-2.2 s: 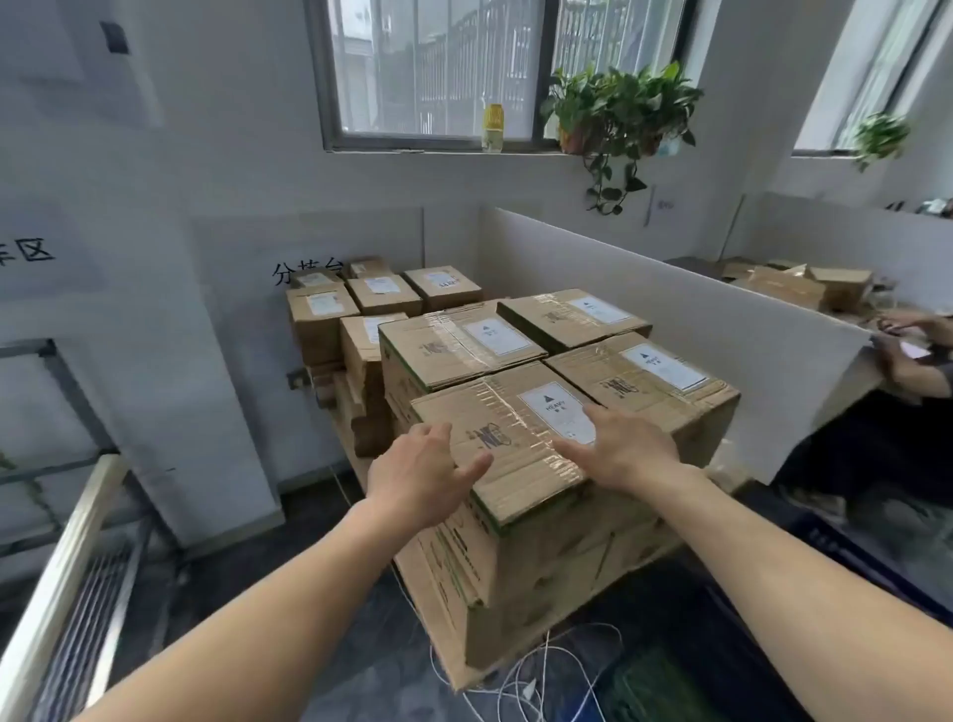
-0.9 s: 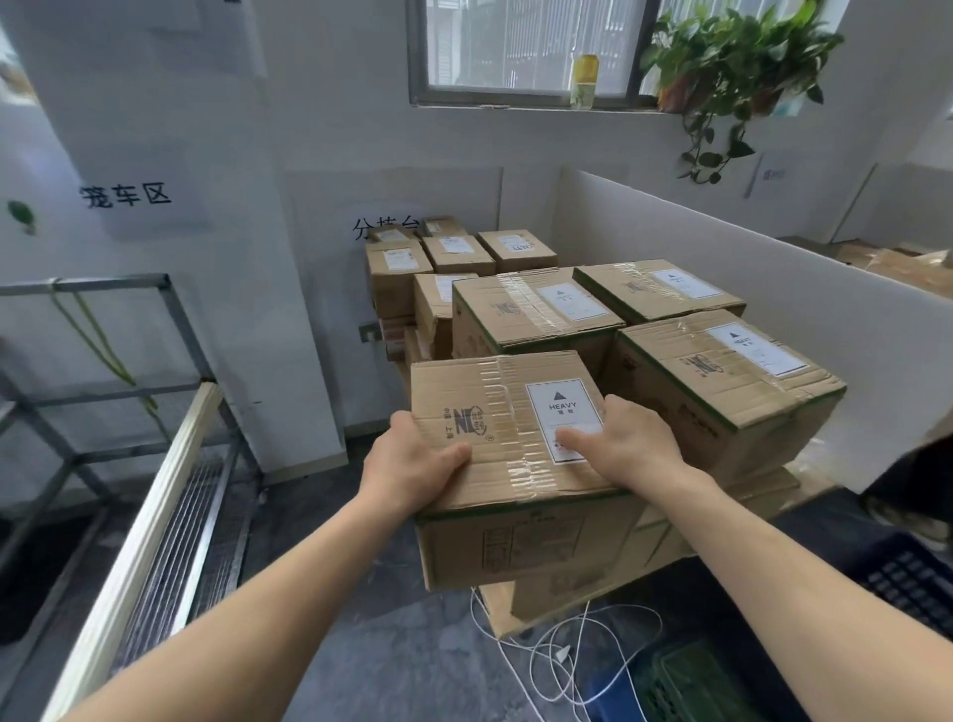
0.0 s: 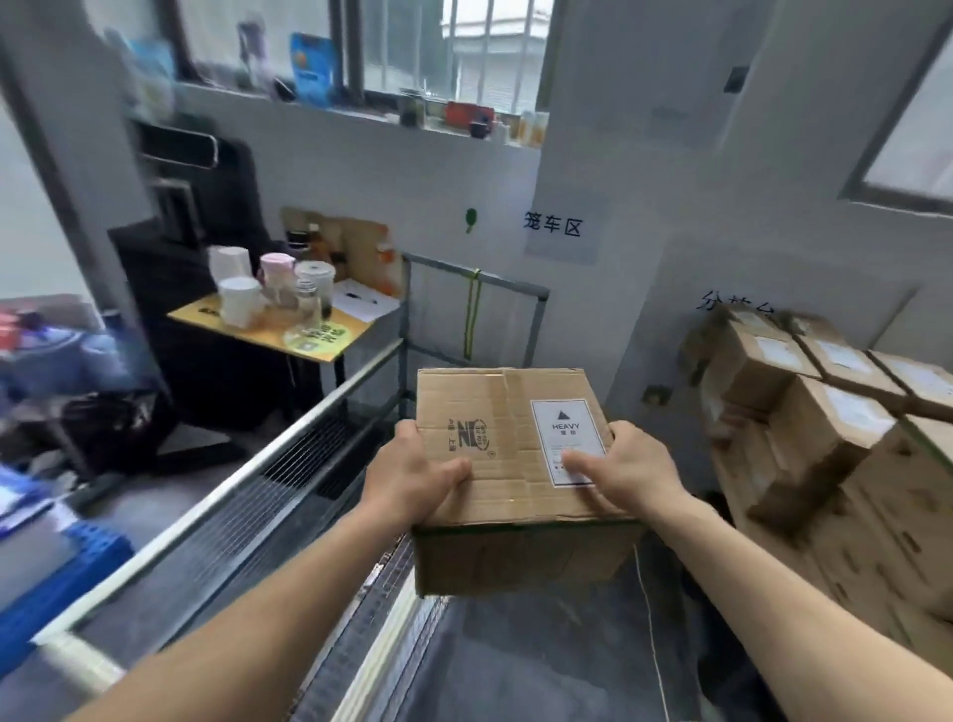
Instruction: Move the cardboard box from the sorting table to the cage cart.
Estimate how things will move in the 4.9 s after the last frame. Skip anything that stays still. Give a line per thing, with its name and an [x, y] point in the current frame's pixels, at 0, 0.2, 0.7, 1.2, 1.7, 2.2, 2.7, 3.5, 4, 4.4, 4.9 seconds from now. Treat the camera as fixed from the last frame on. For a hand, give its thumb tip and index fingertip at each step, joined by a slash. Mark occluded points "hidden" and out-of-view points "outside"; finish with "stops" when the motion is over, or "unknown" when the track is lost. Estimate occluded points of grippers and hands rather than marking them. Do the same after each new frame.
cardboard box with HEAVY label: [514, 462] [419, 439] [312, 425] [281, 485] [273, 563] [257, 620] [236, 641] [229, 632] stops
left hand: [468, 461]/[427, 438] [376, 447]/[334, 430] [291, 452]/[244, 452] [265, 527]/[215, 537] [264, 614]/[212, 630] [247, 683]/[204, 689] [230, 693]/[171, 713] [269, 532]/[230, 534] [393, 414]/[366, 406] [550, 381]/[523, 366] [766, 411]/[734, 378]
right hand: [560, 453]/[591, 447] [461, 425]/[488, 414] [347, 408]/[359, 394] [318, 466]/[319, 448] [312, 541]/[310, 522] [294, 594]/[288, 579] [283, 614]/[272, 603] [290, 517]/[287, 495] [409, 406]/[427, 406] [568, 378]/[584, 378] [777, 396]/[794, 392]

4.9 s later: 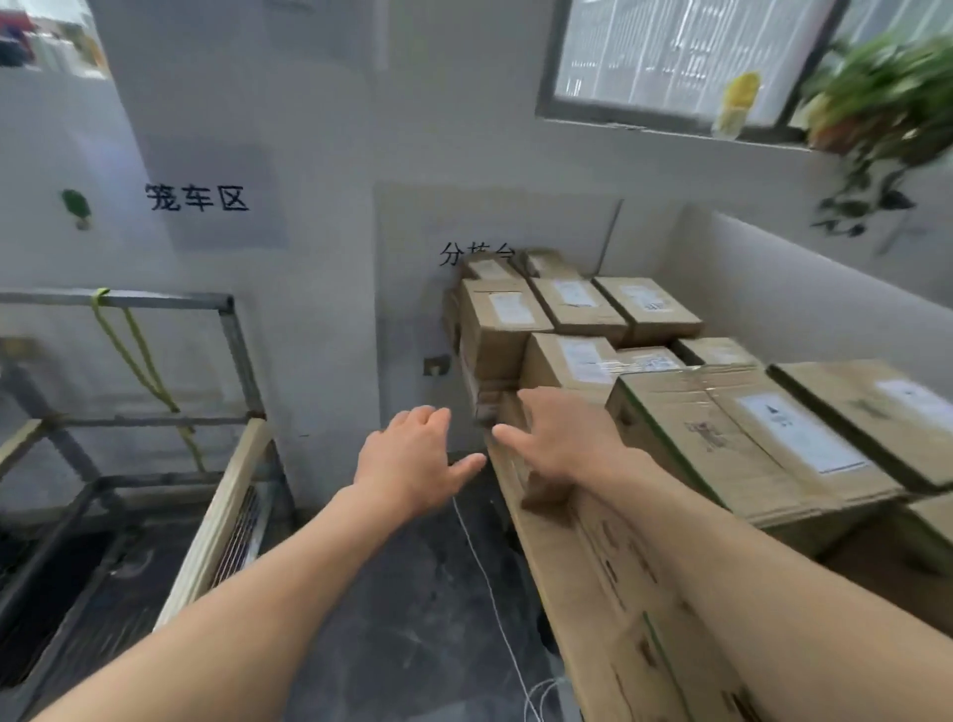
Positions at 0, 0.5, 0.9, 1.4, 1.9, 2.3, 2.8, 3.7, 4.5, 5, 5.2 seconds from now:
cardboard box with HEAVY label: hidden outside outside outside outside outside outside outside [16, 646] outside outside
left hand: [483, 448]/[447, 400] [665, 474]/[623, 436] [715, 540]/[657, 505] [719, 636]/[655, 593] [735, 688]/[678, 616] [698, 698]/[660, 632] outside/[596, 677] outside outside outside outside
right hand: [492, 422]/[517, 399] [702, 449]/[727, 436] [800, 550]/[839, 534] [849, 697]/[873, 710] outside outside/[867, 716] outside outside/[425, 681] [116, 605]/[138, 553] outside outside

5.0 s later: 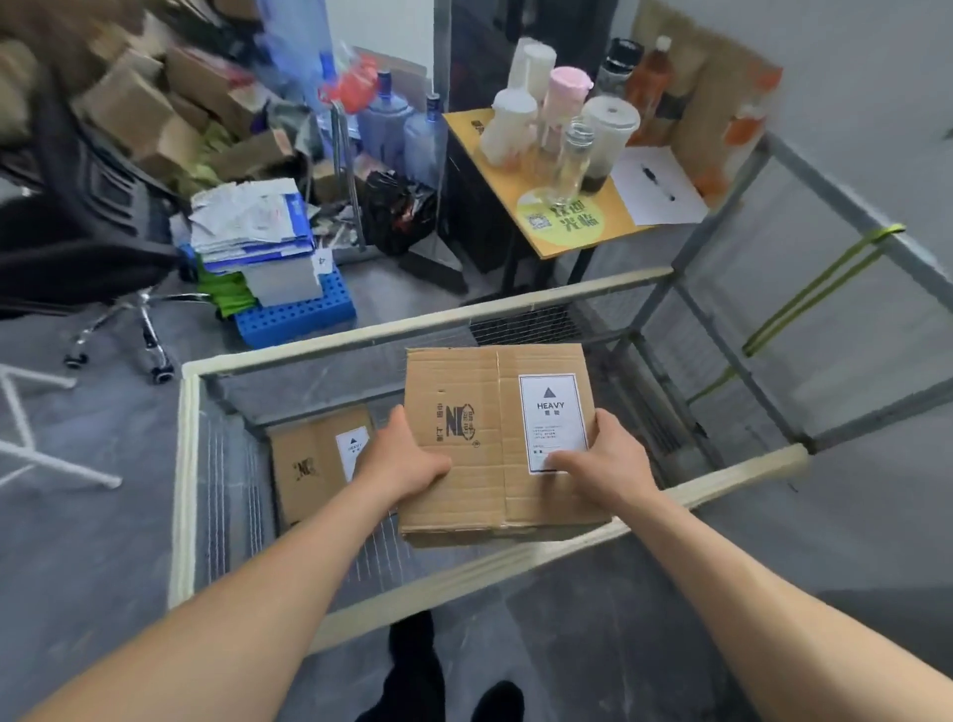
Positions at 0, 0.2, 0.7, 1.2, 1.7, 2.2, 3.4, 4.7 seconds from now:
cardboard box with HEAVY label: [502, 439] [479, 418] [461, 414] [447, 424] [431, 424] [426, 411] [428, 437] hidden
left hand: [450, 463]/[421, 425] [434, 450]/[400, 420] [427, 458]/[396, 434] [409, 466]/[396, 450] [405, 455]/[384, 443] [418, 438]/[393, 425] [599, 481]/[573, 430] outside
right hand: [544, 460]/[576, 431] [524, 433]/[556, 406] [499, 427]/[516, 406] [481, 434]/[491, 416] [461, 436]/[469, 420] [454, 431]/[460, 413] [646, 487]/[679, 492] outside

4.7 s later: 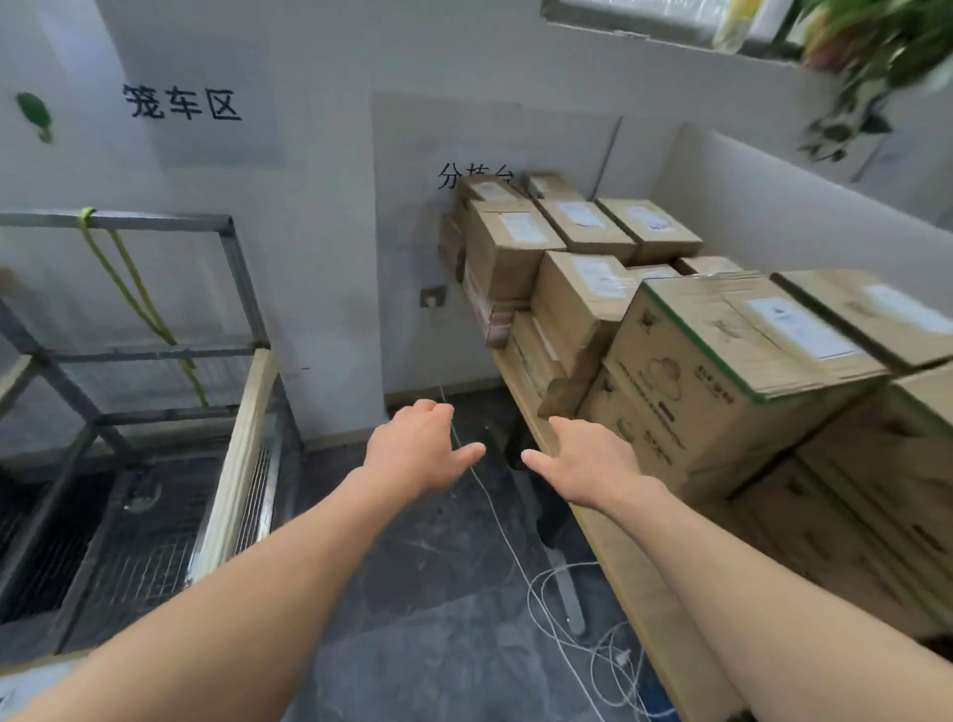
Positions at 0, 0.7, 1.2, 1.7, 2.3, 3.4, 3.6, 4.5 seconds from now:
cardboard box with HEAVY label: [737, 365] [737, 365] [737, 365] [739, 360] [730, 354] [685, 485] [696, 509] [744, 588]
left hand: [480, 440]/[447, 415] [700, 452]/[649, 414] [777, 391]/[705, 397] [767, 371]/[700, 368] [750, 368]/[725, 370] [641, 554]/[633, 523] [648, 590]/[644, 555] [726, 713]/[724, 658]
right hand: [523, 445]/[552, 425] [770, 483]/[789, 491] [872, 405]/[893, 394] [847, 359]/[863, 353] [810, 350]/[837, 320] [812, 532]/[845, 498] [830, 564]/[862, 531] [896, 672]/[932, 641]

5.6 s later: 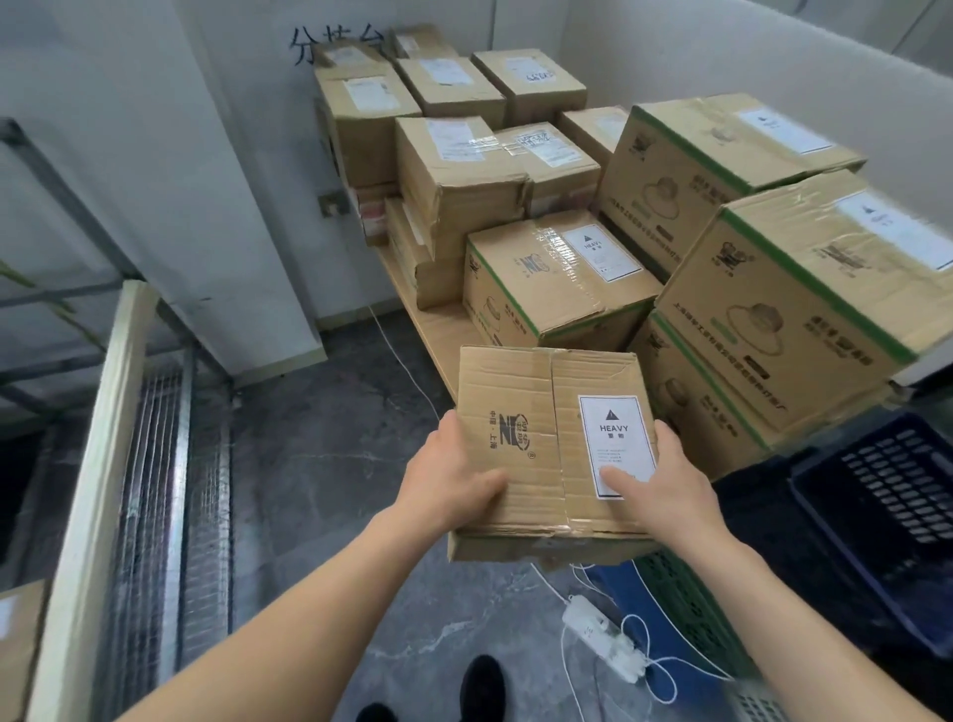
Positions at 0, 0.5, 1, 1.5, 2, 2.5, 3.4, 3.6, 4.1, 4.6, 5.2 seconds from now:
cardboard box with HEAVY label: [551, 447] [486, 475] [311, 465] [160, 410] [30, 417] outside [58, 523] [53, 530] [23, 536] stops
left hand: [503, 470]/[477, 430] [411, 504]/[383, 460] [197, 522]/[154, 482] [53, 448]/outside outside outside [17, 551]/[1, 568] [20, 552]/outside outside outside outside
right hand: [605, 471]/[633, 435] [526, 504]/[559, 454] [323, 481]/[357, 440] [165, 372]/[181, 333] [13, 359]/[12, 329] outside [34, 475]/[15, 464] [40, 487]/[18, 479] [5, 488]/outside outside outside/[4, 271]

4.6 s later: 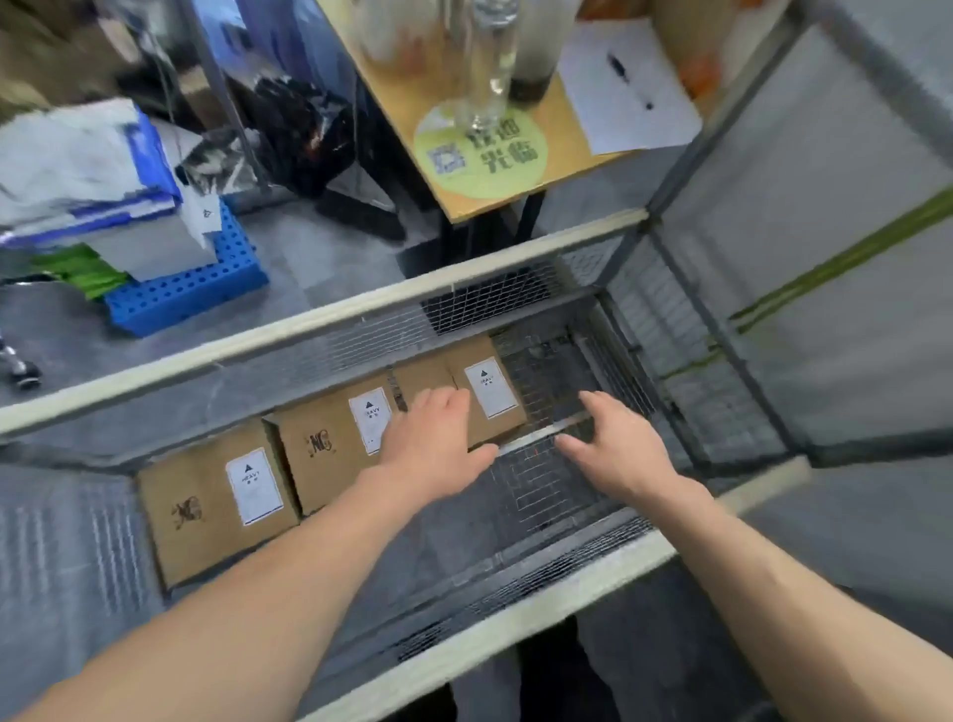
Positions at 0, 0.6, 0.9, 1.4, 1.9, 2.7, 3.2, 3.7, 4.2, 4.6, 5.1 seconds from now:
left hand: [497, 441]/[465, 387] [780, 696]/[711, 565] outside outside unknown
right hand: [557, 431]/[583, 387] outside/[908, 659] outside outside unknown

